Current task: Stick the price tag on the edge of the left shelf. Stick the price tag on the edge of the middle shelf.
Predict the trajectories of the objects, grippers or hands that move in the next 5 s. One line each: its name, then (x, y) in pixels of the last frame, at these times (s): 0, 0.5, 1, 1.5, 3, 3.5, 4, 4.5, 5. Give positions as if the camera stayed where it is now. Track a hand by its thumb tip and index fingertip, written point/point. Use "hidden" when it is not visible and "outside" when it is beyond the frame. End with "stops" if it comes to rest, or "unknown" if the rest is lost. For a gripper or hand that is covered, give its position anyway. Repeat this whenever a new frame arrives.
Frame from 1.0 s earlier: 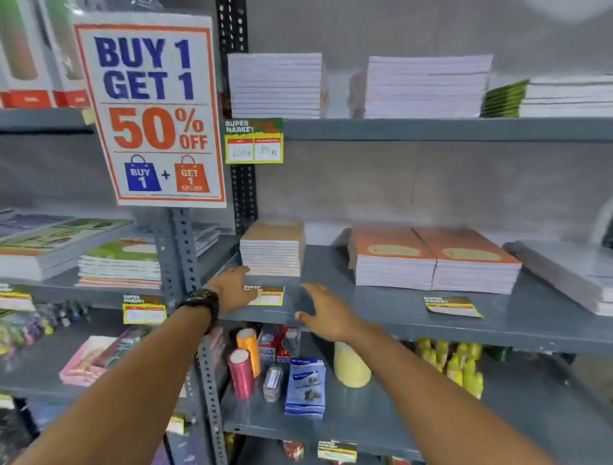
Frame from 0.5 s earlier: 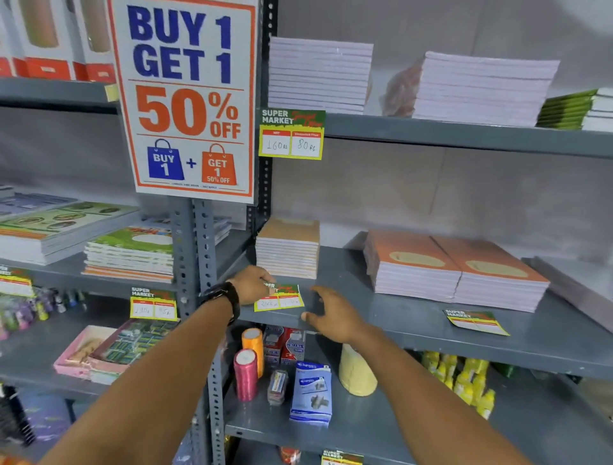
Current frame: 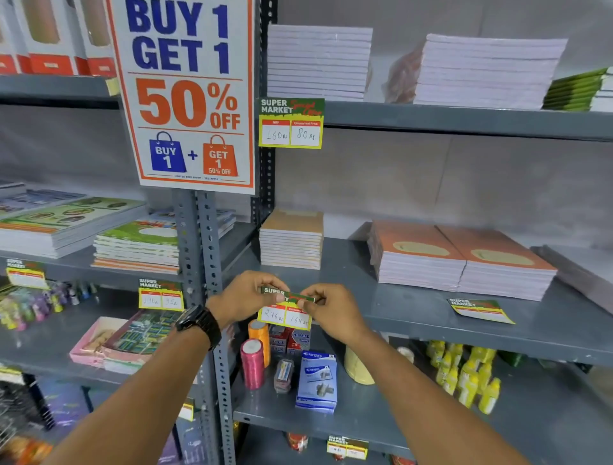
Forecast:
yellow and green price tag: (285, 310) (289, 322) (288, 319) (279, 316) (283, 318) stops
yellow and green price tag: (481, 310) (481, 310) (481, 310) (481, 310) (481, 310) (490, 310) (516, 316) (507, 350) (497, 351)
left hand: (282, 299)/(286, 293) (285, 313)/(284, 309) (285, 313)/(283, 308) (279, 308)/(272, 301) (391, 288)/(391, 282) (473, 308)/(458, 292) (498, 307)/(493, 300) (493, 343)/(494, 339) (481, 346)/(484, 336)
right hand: (301, 302)/(299, 298) (305, 313)/(303, 311) (302, 312)/(305, 313) (287, 310)/(298, 300) (478, 294)/(470, 288) (490, 307)/(492, 292) (514, 308)/(509, 301) (513, 348)/(502, 343) (505, 348)/(504, 345)

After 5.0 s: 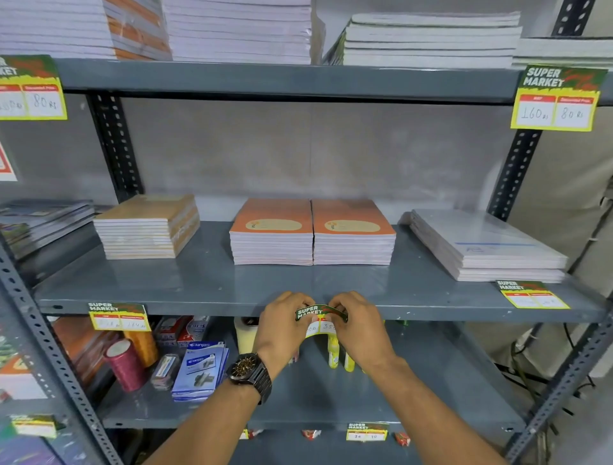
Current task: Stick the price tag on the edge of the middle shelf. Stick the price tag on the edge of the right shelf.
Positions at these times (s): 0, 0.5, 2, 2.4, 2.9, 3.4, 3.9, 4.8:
yellow and green price tag: (532, 294) (532, 294) (532, 294) (529, 294) (546, 306) (540, 327) (535, 326) (529, 326)
left hand: (312, 317)/(314, 307) (311, 311)/(305, 300) (513, 297)/(503, 293) (515, 287)/(502, 274) (537, 294)/(537, 292) (539, 313)/(527, 310) (531, 312)/(517, 309) (509, 310)/(503, 308)
right hand: (332, 316)/(329, 313) (331, 320)/(331, 311) (562, 294)/(571, 280) (552, 293)/(553, 279) (555, 299)/(558, 295) (547, 319)/(548, 318) (539, 318)/(548, 316) (533, 319)/(543, 308)

